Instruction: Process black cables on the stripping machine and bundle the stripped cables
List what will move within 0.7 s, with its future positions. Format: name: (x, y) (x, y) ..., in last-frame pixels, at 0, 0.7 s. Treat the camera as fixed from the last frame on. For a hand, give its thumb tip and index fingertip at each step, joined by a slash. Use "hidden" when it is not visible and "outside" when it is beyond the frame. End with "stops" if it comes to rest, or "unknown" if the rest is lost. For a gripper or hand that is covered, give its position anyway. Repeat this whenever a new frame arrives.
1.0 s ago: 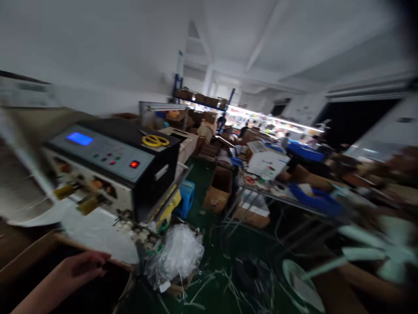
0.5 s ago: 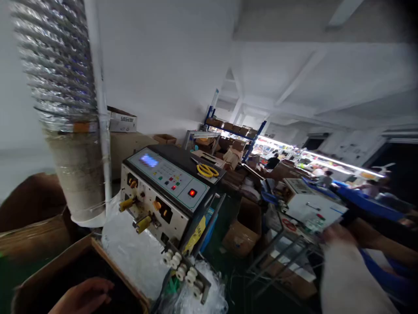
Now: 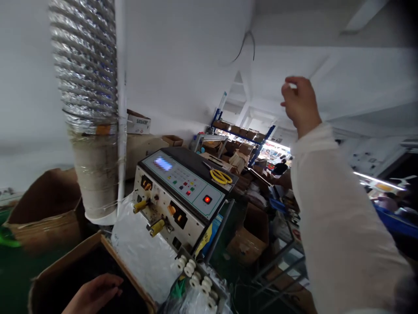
left hand: (119, 286)/(124, 284) (130, 282)/(124, 276)
right hand: (291, 86)/(296, 78) outside

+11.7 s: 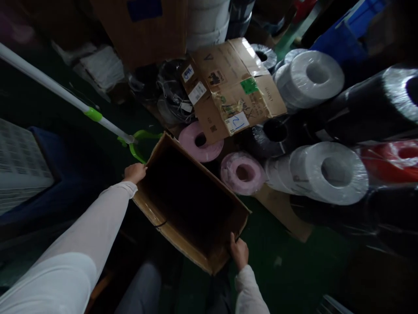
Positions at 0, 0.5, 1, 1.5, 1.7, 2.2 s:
left hand: (147, 167)/(144, 169) (144, 176)/(139, 165) (114, 305)/(124, 296) outside outside unknown
right hand: (232, 233)/(232, 242) (238, 250)/(242, 248) unknown

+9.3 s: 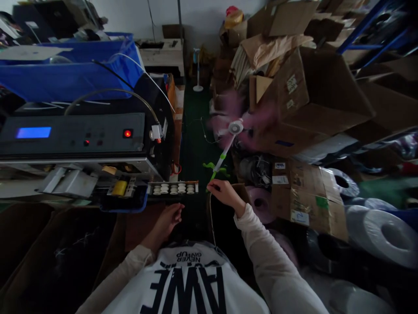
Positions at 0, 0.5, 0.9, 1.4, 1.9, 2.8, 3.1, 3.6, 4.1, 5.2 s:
long black cable: (206, 192) (194, 186) (198, 194) (193, 193) (199, 196) (199, 194) (195, 193) (184, 189) (183, 188) (146, 196)
left hand: (181, 205)/(183, 207) (185, 200)/(183, 195) (183, 204)/(181, 196) (175, 194)/(176, 196) (181, 201)/(181, 196) (174, 187)/(174, 190) (168, 197)/(168, 194) (157, 191)/(155, 193) (154, 190)/(154, 190) unknown
right hand: (208, 188)/(207, 190) (200, 183)/(197, 179) (203, 187)/(203, 190) (201, 189)/(201, 191) (208, 191)/(207, 192) (209, 190)/(212, 195) (205, 189)/(207, 192) (200, 189)/(200, 188) (201, 191)/(201, 189) (134, 211)/(138, 206)

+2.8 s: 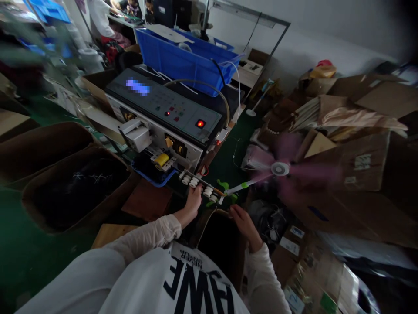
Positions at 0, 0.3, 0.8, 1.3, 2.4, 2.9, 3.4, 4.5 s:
long black cable: (217, 204) (214, 201) (207, 191) (207, 191) (176, 176) (173, 174) (177, 178) (202, 187)
left hand: (202, 184)/(200, 187) (196, 190)/(195, 187) (187, 178)/(183, 179) (186, 176)/(185, 176) unknown
right hand: (230, 207)/(229, 213) (228, 205)/(225, 208) (224, 201)/(222, 200) (223, 203)/(223, 202) (164, 183)/(166, 181) (168, 172)/(169, 170) (168, 191)/(169, 192) (225, 204)/(223, 201)

